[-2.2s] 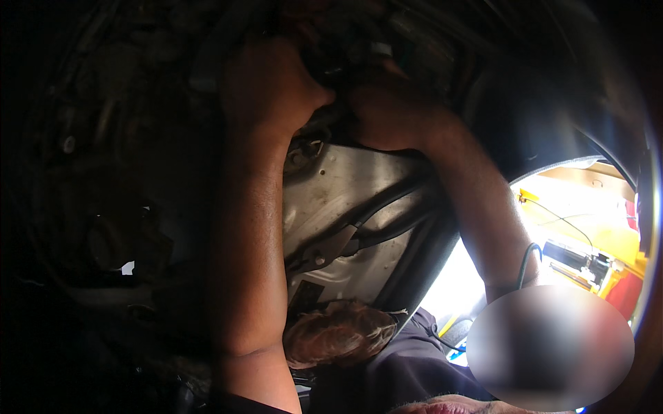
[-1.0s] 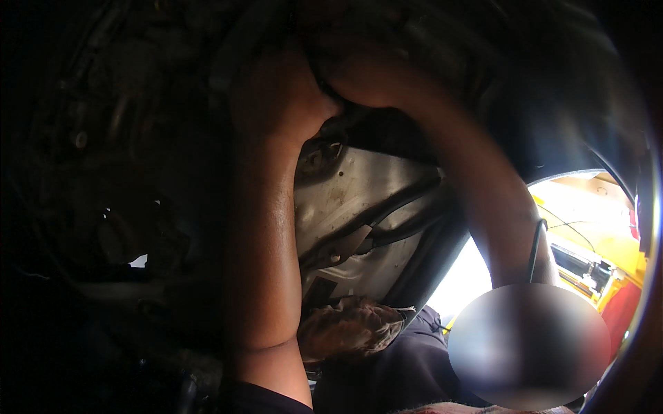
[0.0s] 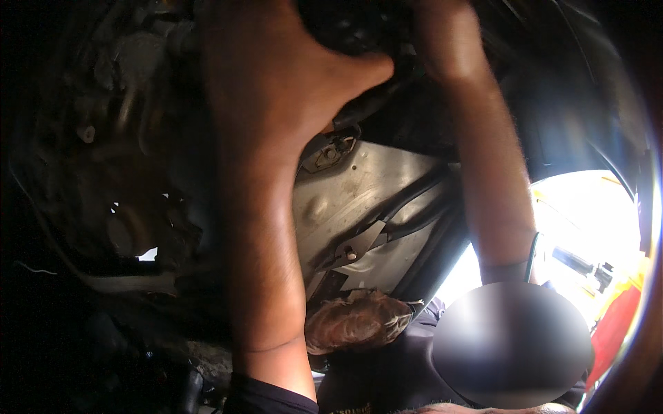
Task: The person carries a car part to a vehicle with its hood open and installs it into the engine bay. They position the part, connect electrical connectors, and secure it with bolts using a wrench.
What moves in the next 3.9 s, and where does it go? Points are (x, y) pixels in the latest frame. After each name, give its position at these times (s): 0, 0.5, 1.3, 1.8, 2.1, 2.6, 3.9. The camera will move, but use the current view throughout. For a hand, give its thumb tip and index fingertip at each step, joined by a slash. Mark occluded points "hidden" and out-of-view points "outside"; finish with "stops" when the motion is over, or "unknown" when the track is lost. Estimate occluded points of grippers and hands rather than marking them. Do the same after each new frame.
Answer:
black cylindrical fuel filter housing: (347, 31) (219, 41) (204, 27) (197, 12) (177, 24) (113, 53) (134, 47)
left hand: (365, 57)/(301, 0) (98, 57)/(109, 50) (108, 56)/(144, 28) (90, 84)/(127, 41) (76, 94)/(99, 39) (60, 133)/(73, 83) (62, 116)/(86, 65)
right hand: outside outside (329, 12)/(313, 1) outside outside (351, 104)/(350, 96) (348, 107)/(353, 108)

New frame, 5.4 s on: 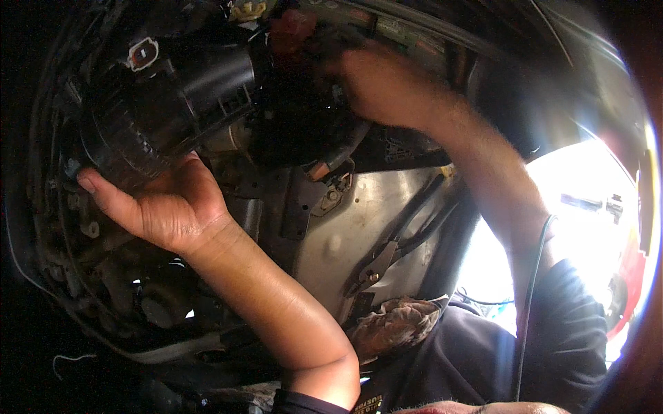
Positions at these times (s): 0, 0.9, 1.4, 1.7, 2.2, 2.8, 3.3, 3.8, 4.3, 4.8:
black cylindrical fuel filter housing: (166, 109) (170, 102) (163, 107) (163, 107) (163, 109) (146, 116) (170, 107) (195, 92) (236, 83) (249, 86)
right hand: (354, 85)/(323, 76) (336, 122)/(335, 120) (345, 114)/(345, 106) (347, 115)/(346, 106) (317, 86)/(313, 69) (311, 106)/(309, 77) (311, 61)/(310, 47) (319, 62)/(307, 44) (321, 63)/(306, 37) (334, 30)/(292, 24)

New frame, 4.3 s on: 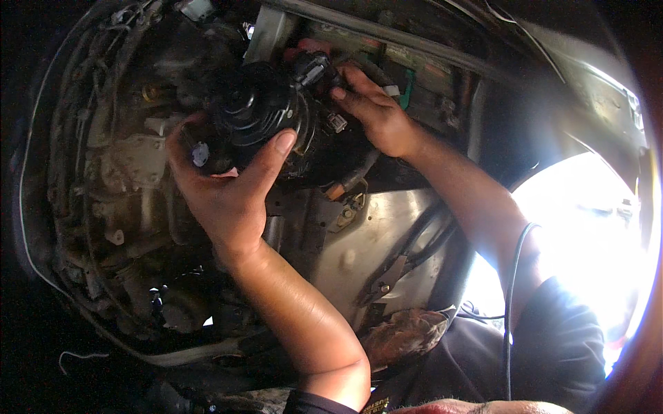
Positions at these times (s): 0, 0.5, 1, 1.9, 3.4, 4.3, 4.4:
black cylindrical fuel filter housing: (259, 112) (271, 115) (290, 114) (305, 116) (330, 128) (350, 125) (351, 125)
left hand: (278, 132)/(207, 113) (300, 134)/(233, 96) (315, 133)/(263, 88) (328, 147)/(278, 93) (255, 81)/(267, 89) (254, 81)/(263, 65) (260, 88)/(262, 64)
right hand: (335, 92)/(320, 66) (346, 63)/(307, 54) (322, 37)/(298, 52) (326, 41)/(311, 60) (352, 155)/(339, 85) (382, 137)/(355, 68) (384, 141)/(356, 69)

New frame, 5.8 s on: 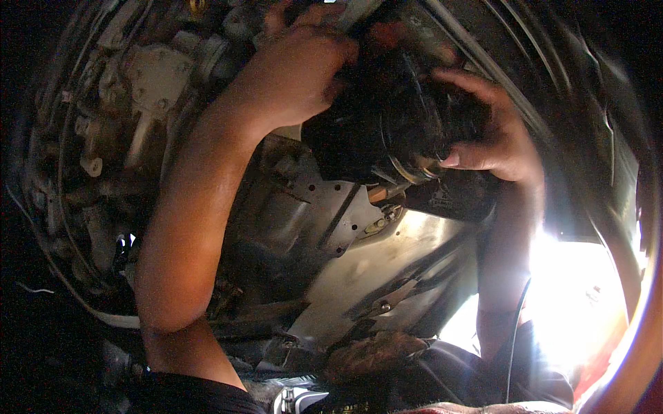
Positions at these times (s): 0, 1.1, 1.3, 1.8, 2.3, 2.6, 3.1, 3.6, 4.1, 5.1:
black cylindrical fuel filter housing: (406, 124) (395, 118) (395, 118) (402, 124) (399, 123) (402, 124) (395, 128) (397, 127) (400, 127) (386, 106)
left hand: (329, 76)/(345, 55) (358, 56)/(359, 46) (356, 56)/(360, 48) (357, 61)/(353, 52) (372, 64)/(345, 47) outside/(333, 5) (333, 25)/(339, 37) (352, 10)/(359, 38) (350, 10)/(369, 30) (351, 45)/(364, 49)
right hand: (434, 162)/(431, 77) (420, 146)/(412, 62) (418, 151)/(412, 61) (420, 59)/(391, 44) (393, 68)/(374, 65) (396, 74)/(377, 72) (386, 69)/(363, 61) (394, 72)/(367, 57) (398, 70)/(370, 51) (391, 147)/(391, 40)

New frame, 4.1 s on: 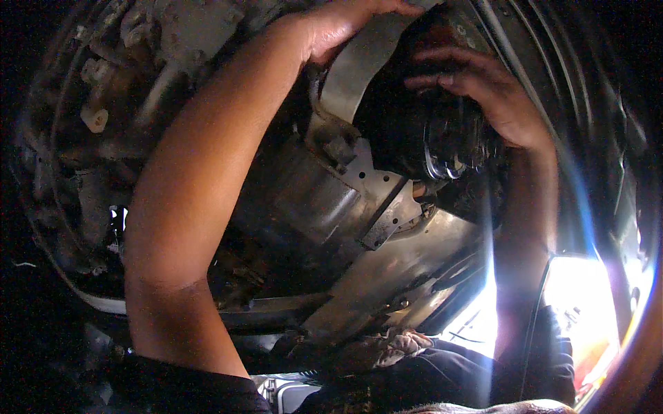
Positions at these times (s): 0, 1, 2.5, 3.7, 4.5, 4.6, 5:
black cylindrical fuel filter housing: (440, 132) (433, 111) (438, 106) (464, 143) (457, 132) (461, 134) (459, 141)
left hand: (412, 12)/(419, 35) (392, 44)/(403, 51) (404, 17)/(409, 35) (406, 64)/(399, 59) (407, 66)/(405, 61) (412, 64)/(409, 58) (402, 60)/(402, 54)
right hand: (450, 80)/(422, 55) (431, 151)/(448, 51) (432, 161)/(455, 40) (452, 184)/(482, 82) (446, 175)/(471, 72) (447, 173)/(474, 69) (450, 186)/(472, 76)

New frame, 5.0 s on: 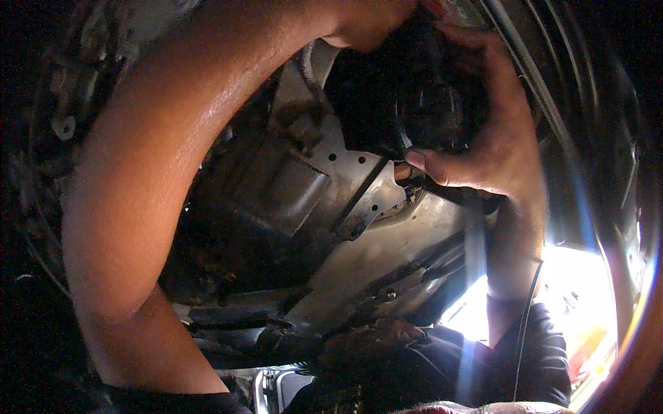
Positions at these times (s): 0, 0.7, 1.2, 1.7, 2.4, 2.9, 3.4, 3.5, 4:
black cylindrical fuel filter housing: (425, 98) (424, 95) (421, 83) (419, 76) (416, 67) (419, 71) (424, 87) (424, 89) (421, 94)
dark-handled pliers: (408, 285) (408, 285) (408, 285) (408, 285) (354, 302) outside outside outside hidden
left hand: (362, 20)/(363, 15) (366, 29)/(373, 23) outside (428, 221)/(424, 177) (456, 289)/(456, 282) unknown
right hand: (417, 151)/(435, 25) (396, 132)/outside (408, 139)/(427, 14) (415, 131)/(440, 10) (409, 128)/(428, 6) (410, 132)/(440, 4) (417, 149)/(436, 18) (417, 149)/(436, 15) (424, 156)/(441, 26)

